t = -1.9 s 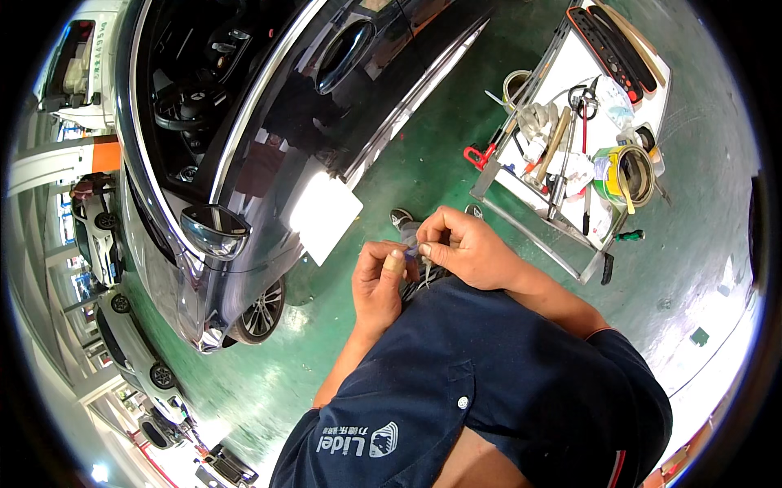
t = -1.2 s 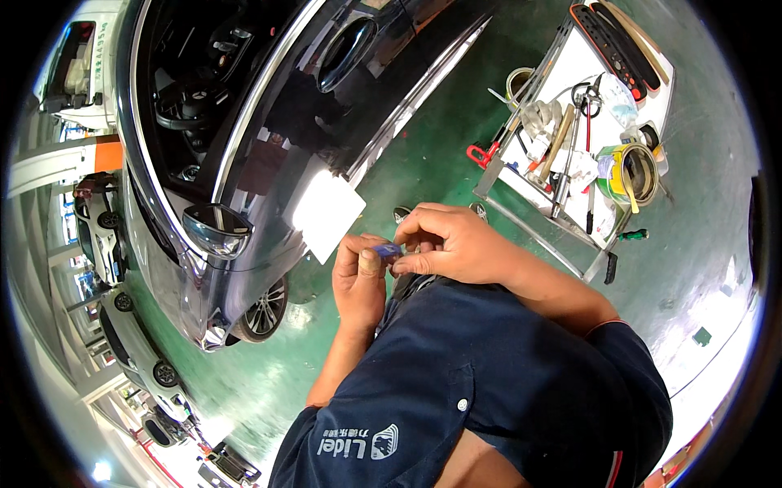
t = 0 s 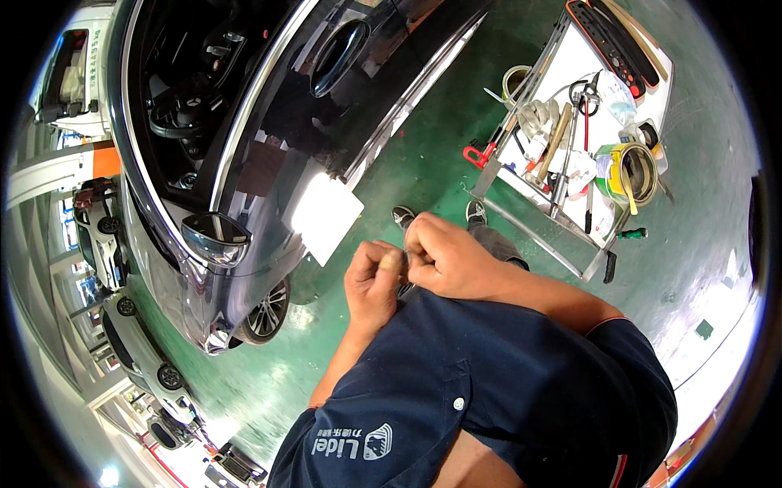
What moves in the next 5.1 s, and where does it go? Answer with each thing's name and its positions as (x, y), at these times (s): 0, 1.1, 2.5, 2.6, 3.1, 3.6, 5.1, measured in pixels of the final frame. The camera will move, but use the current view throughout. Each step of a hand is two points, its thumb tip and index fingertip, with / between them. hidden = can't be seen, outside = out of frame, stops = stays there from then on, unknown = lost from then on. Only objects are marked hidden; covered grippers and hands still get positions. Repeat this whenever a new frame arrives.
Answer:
small blue glue tab: hidden (384, 239) (486, 157) (491, 155) hidden hidden (524, 166)
white wiping cloth: (579, 170) (579, 170) (579, 170) (579, 170) (579, 170) (579, 170) (594, 164)
left hand: (382, 251)/(382, 262) (381, 228)/(385, 239) (504, 162)/(500, 149) (506, 162)/(503, 147) (388, 258)/(375, 249) (278, 314)/(279, 317) (133, 206)/(130, 199)
right hand: (412, 260)/(421, 247) (414, 239)/(406, 228) (532, 282)/(533, 277) (533, 293)/(532, 291) (546, 176)/(549, 172) (507, 161)/(514, 148) (597, 167)/(605, 174)

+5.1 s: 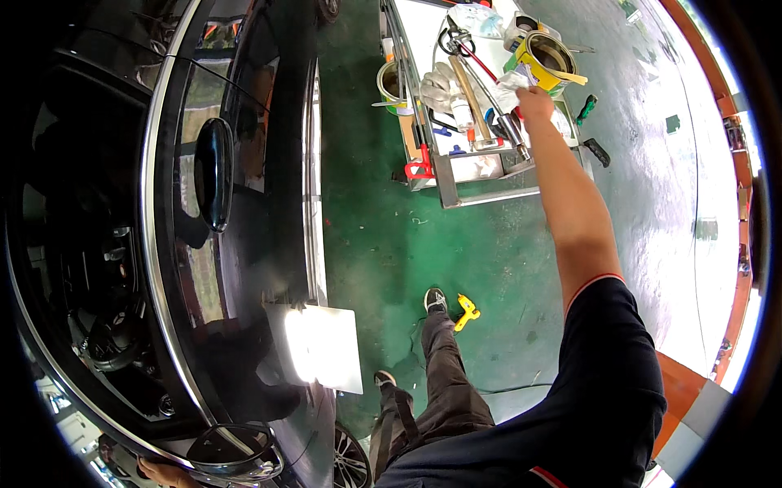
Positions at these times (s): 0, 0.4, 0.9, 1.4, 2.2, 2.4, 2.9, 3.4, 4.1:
white wiping cloth: (512, 89) (546, 68) (354, 349) (288, 406) (296, 403) (299, 403) (304, 401) (308, 400) (323, 419)
left hand: (141, 456)/(134, 450) (143, 457)/(132, 451) (146, 444)/(118, 436) (143, 450)/(115, 434) (148, 448)/(119, 437) (146, 449)/(118, 435) (147, 449)/(119, 436) (153, 454)/(127, 445) (152, 440)/(125, 436)
right hand: (514, 90)/(524, 91) (559, 76)/(571, 79) (351, 345)/(353, 333) (277, 424)/(288, 403) (292, 412)/(298, 395) (291, 381)/(299, 363) (293, 397)/(303, 379) (298, 401)/(300, 388) (328, 407)/(324, 407)

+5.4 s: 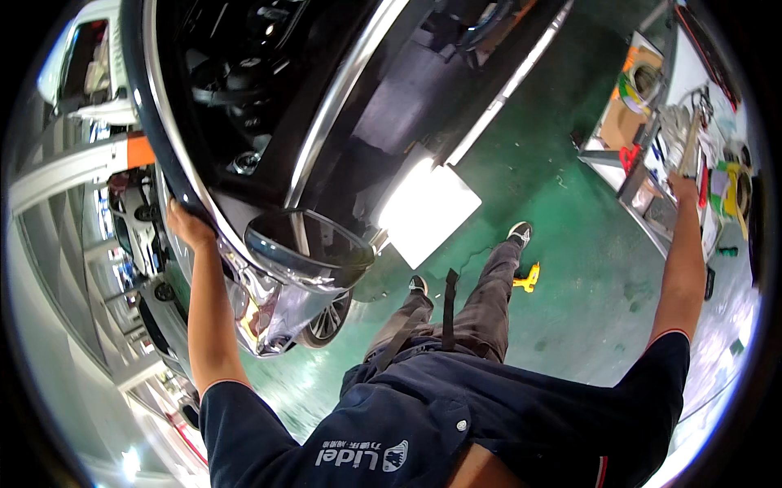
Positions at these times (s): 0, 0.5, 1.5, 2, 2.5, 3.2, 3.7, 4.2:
wooden tapping hammer: (689, 146) (681, 218) (412, 304) (423, 322) (414, 282) (393, 274) stops
red tap-down punch: hidden hidden (391, 299) (438, 191) (435, 197) (427, 199) (421, 195) (421, 192)
left hand: (177, 201)/(174, 192) (183, 197)/(179, 186) (389, 301)/(395, 295) (435, 200)/(438, 190) (430, 197)/(437, 193) stops
right hand: (676, 172)/(684, 183) (670, 234)/(669, 239) (380, 309)/(386, 300) (408, 323)/(401, 318) (407, 285)/(407, 276) (386, 273)/(385, 267) (396, 275)/(395, 269) (387, 271)/(385, 264)

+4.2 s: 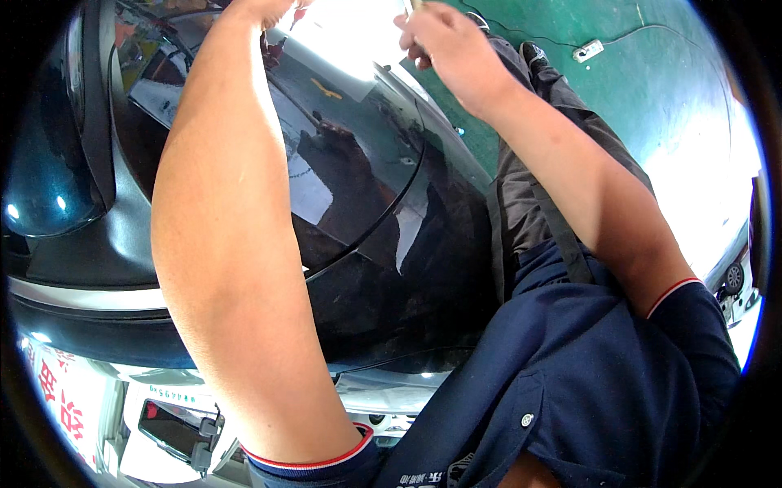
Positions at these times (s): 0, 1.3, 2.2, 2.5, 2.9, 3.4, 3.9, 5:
wooden tapping hammer: (415, 5) hidden (446, 15) (404, 31) (442, 15) (439, 15) hidden (389, 18)
red tap-down punch: (299, 12) (312, 10) (310, 13) (314, 13) (316, 10) (306, 12) (313, 6) (298, 17)
left hand: (305, 2)/outside (320, 3)/(320, 1) (320, 2)/outside (325, 2)/(324, 2) (322, 3)/(324, 1) (317, 2)/(317, 1) (318, 2)/(317, 2) (301, 2)/outside
right hand: (405, 21)/(400, 38) outside/(419, 3) outside/(424, 7) (408, 28)/(407, 36) (431, 2)/(423, 7) outside/(422, 1) outside (390, 33)/(396, 39)

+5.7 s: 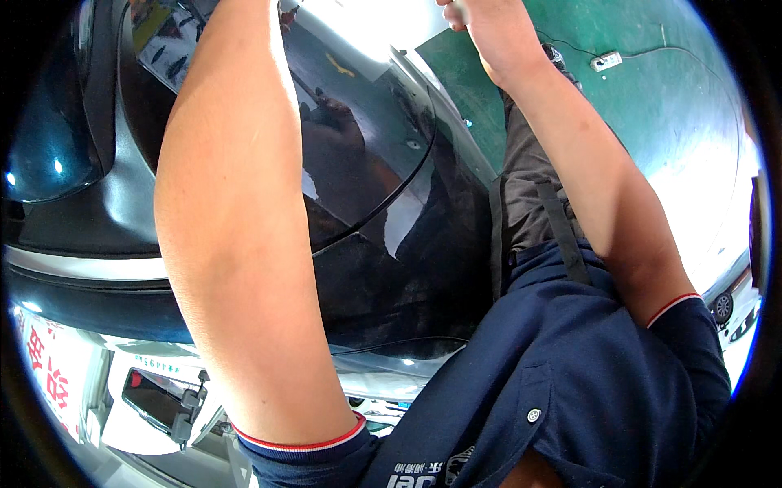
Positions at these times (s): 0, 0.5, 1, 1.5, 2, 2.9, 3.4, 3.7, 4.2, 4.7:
wooden tapping hammer: (434, 13) (450, 21) (419, 3) (424, 3) (453, 14) (419, 9) (416, 14) hidden hidden hidden
right hand: outside (433, 5)/(427, 16) (420, 5)/(423, 18) (424, 14)/(423, 21) outside/(436, 5) (417, 28)/(417, 45) (418, 19)/(420, 27) (433, 2)/(426, 12) outside outside/(436, 1)

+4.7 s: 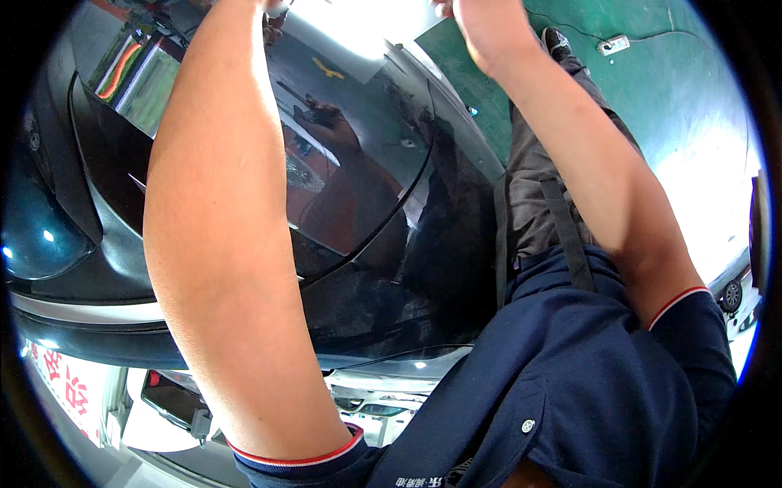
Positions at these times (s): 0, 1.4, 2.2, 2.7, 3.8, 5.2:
red tap-down punch: hidden (290, 4) outside outside hidden outside
right hand: outside (402, 7)/(412, 23) outside (399, 8)/(415, 14) outside/(410, 10) outside

